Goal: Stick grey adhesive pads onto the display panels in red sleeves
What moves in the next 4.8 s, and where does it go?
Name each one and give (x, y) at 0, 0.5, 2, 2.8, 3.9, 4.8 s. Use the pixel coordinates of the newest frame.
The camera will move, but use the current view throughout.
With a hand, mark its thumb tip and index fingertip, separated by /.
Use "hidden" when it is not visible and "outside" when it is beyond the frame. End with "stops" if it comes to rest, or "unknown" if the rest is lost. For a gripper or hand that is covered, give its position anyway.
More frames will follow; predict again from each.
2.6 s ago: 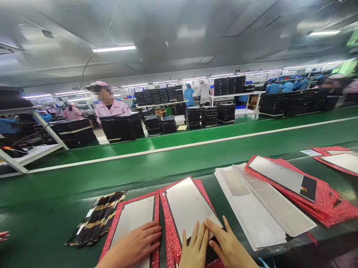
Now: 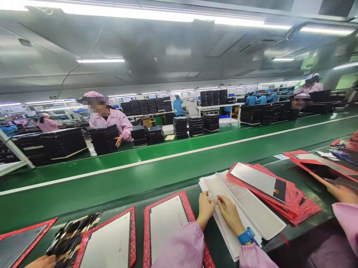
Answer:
grey adhesive pad: hidden hidden (214, 207) (185, 259) outside outside
left hand: (212, 200)/(209, 191) (216, 196)/(215, 195) (216, 213)/(214, 217) (176, 261)/outside outside outside/(168, 254)
right hand: (219, 201)/(216, 196) (219, 198)/(217, 197) (222, 223)/(220, 214) (199, 251)/(201, 236) (201, 263)/(200, 246) (205, 261)/(202, 239)

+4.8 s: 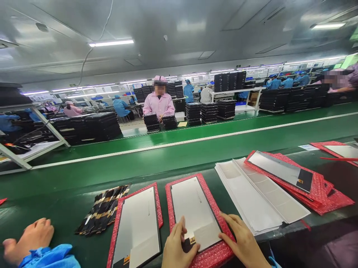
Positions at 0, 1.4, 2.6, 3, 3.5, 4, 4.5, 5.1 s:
display panel in red sleeve: (194, 214) (188, 221) (139, 233) stops
grey adhesive pad: (206, 235) (201, 240) hidden hidden hidden hidden hidden (146, 260)
grey adhesive pad: hidden hidden hidden hidden (237, 170) (258, 163) (216, 203) (208, 226)
left hand: (196, 243)/(191, 222) (167, 223)/(165, 219) unknown
right hand: (224, 231)/(221, 214) (231, 239)/(227, 220) (230, 174)/(227, 174) (231, 173)/(228, 173) (243, 168)/(241, 172) (263, 168)/(261, 168) (222, 215)/(217, 204) (219, 219)/(218, 216)

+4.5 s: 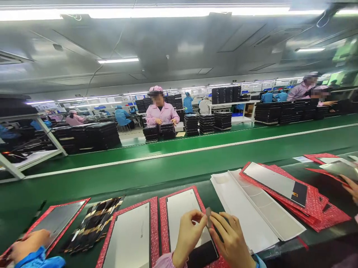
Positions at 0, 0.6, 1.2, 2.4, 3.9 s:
grey adhesive pad: (209, 217) (201, 243) (202, 252) stops
left hand: (207, 215)/(208, 221) (193, 246)/(193, 245) (193, 254)/(193, 252) stops
right hand: (214, 230)/(210, 218) (211, 235)/(211, 232) (215, 246)/(216, 250) stops

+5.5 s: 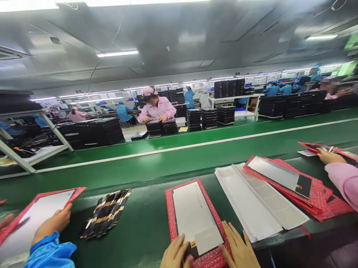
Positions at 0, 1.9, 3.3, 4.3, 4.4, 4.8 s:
display panel in red sleeve: (196, 219) (140, 239) stops
grey adhesive pad: hidden hidden hidden (233, 175) (218, 188) (207, 220)
left hand: (185, 247)/(183, 237) (184, 207)/(186, 199) (227, 168)/(225, 172) (229, 179)/(225, 185) (227, 194)/(224, 199) (203, 223)/(200, 234)
right hand: (222, 247)/(220, 224) (207, 257)/(196, 247) (229, 170)/(225, 171) (236, 189)/(233, 186) (226, 206)/(222, 202) (212, 220)/(215, 207)

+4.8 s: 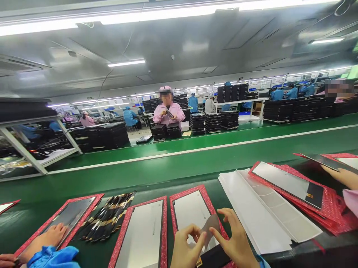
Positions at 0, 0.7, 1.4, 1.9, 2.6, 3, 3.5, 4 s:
grey adhesive pad: (210, 227) (214, 253) stops
left hand: (206, 231)/(203, 242) (207, 260)/(204, 263) (207, 263)/(205, 264) (207, 261)/(206, 263) (207, 264)/(205, 263) (207, 265)/(206, 265) (207, 264)/(206, 265) (171, 241)/(166, 248)
right hand: (216, 228)/(219, 213) (226, 243)/(228, 247) (226, 247)/(228, 249) (226, 248)/(228, 250) (236, 256)/(229, 249) stops

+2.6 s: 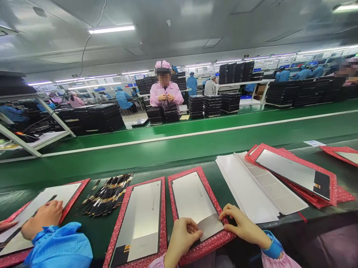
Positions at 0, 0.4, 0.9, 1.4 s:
left hand: (202, 233)/(200, 232) (201, 234)/(201, 233) (202, 233)/(201, 234) (168, 215)/(164, 222)

